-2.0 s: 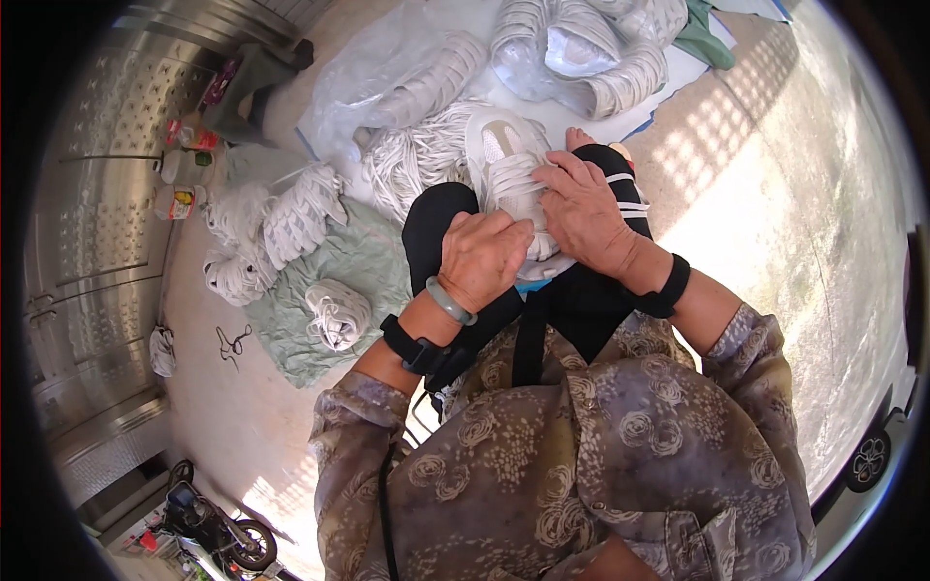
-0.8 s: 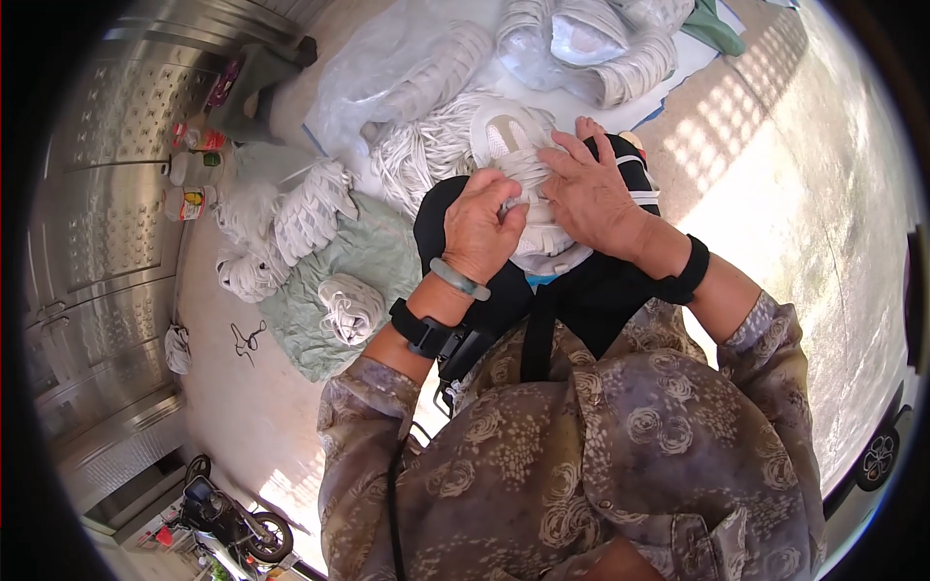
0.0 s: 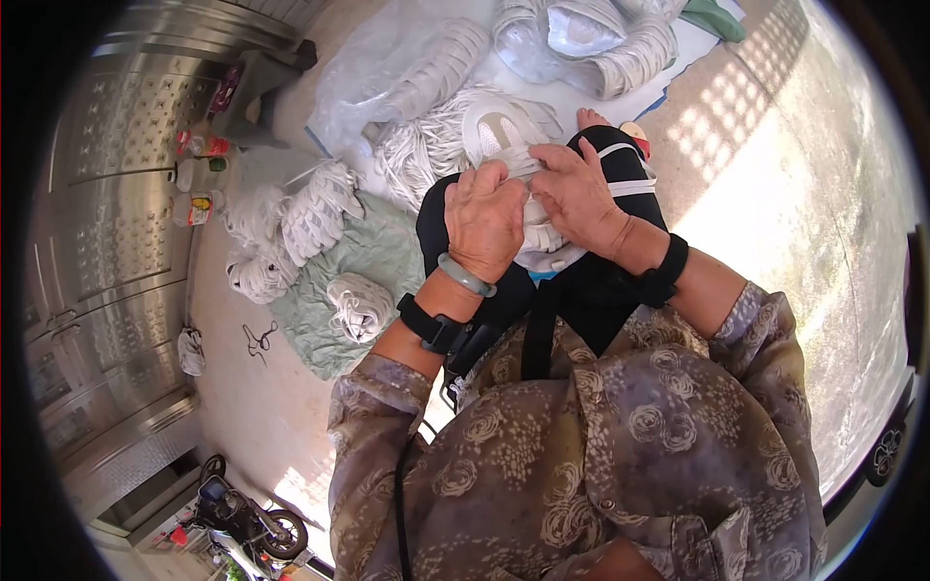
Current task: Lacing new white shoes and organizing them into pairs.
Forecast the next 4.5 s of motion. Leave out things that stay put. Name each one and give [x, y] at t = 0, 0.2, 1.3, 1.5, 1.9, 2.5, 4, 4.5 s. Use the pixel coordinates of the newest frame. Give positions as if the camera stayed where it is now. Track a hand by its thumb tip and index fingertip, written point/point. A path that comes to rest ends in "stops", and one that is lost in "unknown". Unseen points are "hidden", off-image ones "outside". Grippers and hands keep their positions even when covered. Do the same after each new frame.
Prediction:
white shoelace: [523, 167] [524, 165] [534, 177] [539, 181] [522, 187] [521, 178] [507, 191] [520, 177]
left hand: [517, 202]/[519, 192] [517, 199]/[517, 188] [512, 207]/[504, 195] [418, 244]/[411, 237] [355, 281]/[347, 271] [490, 212]/[484, 212] [452, 240]/[449, 248] [485, 184]/[484, 182]
right hand: [542, 197]/[536, 191] [543, 197]/[538, 189] [548, 122]/[548, 123] [591, 139]/[594, 145] [605, 271]/[587, 257] [560, 156]/[547, 126] [534, 180]/[522, 176] [622, 182]/[612, 175]

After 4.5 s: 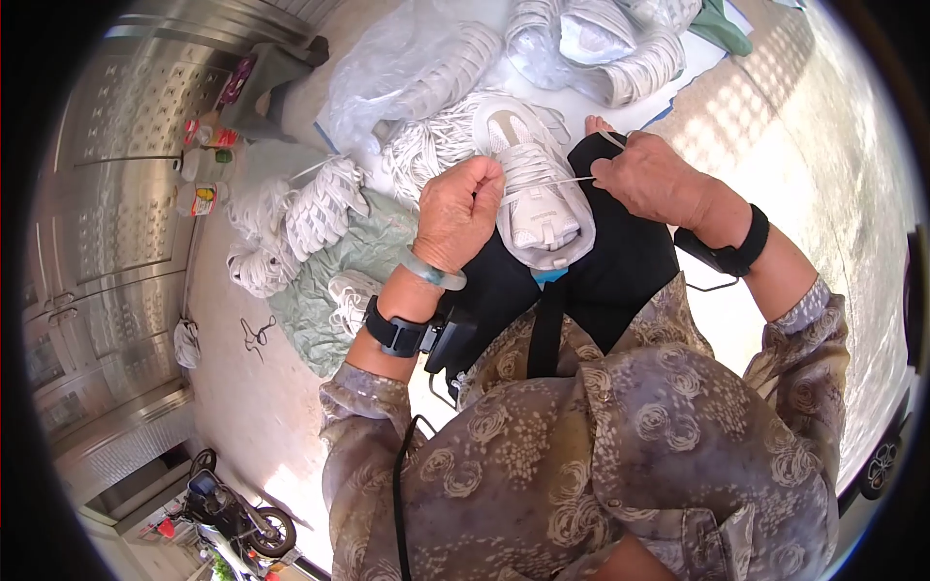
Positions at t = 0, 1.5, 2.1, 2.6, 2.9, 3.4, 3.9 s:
white shoe upper: [533, 183] [545, 185] [549, 174] stops
white shoelace: [532, 177] [556, 202] stops
left hand: [498, 181]/[498, 179] [548, 210]/[550, 216] [538, 194]/[539, 210] [565, 211]/[565, 230] [561, 216]/[563, 226] stops
right hand: [628, 187]/[618, 180] [580, 217]/[586, 204] [581, 213]/[591, 202] [582, 223]/[583, 208] [575, 228]/[589, 217] stops

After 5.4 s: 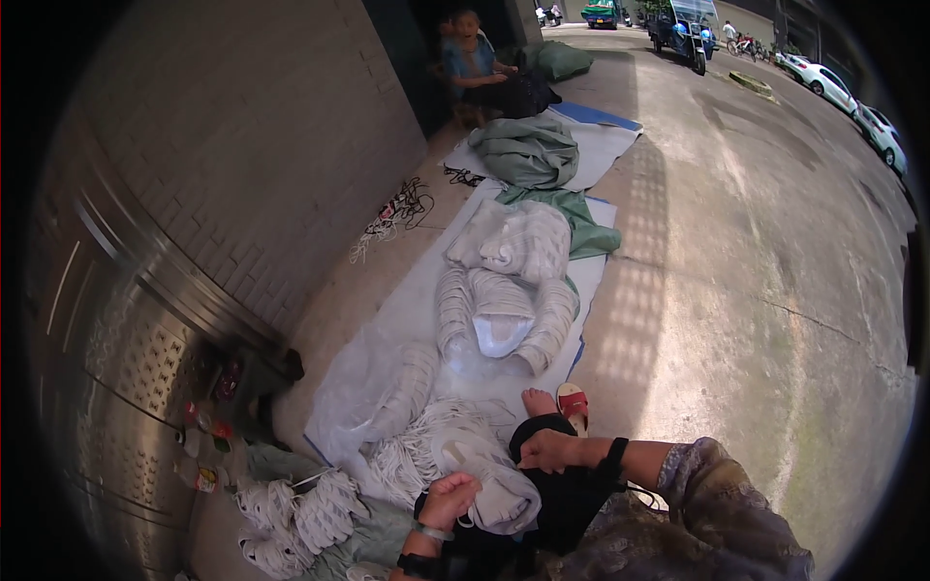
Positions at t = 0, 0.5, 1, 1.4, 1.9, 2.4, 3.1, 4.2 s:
left hand: [475, 482]/[479, 487] [445, 476]/[450, 480] [411, 494]/[416, 496] [426, 492]/[431, 495] stops

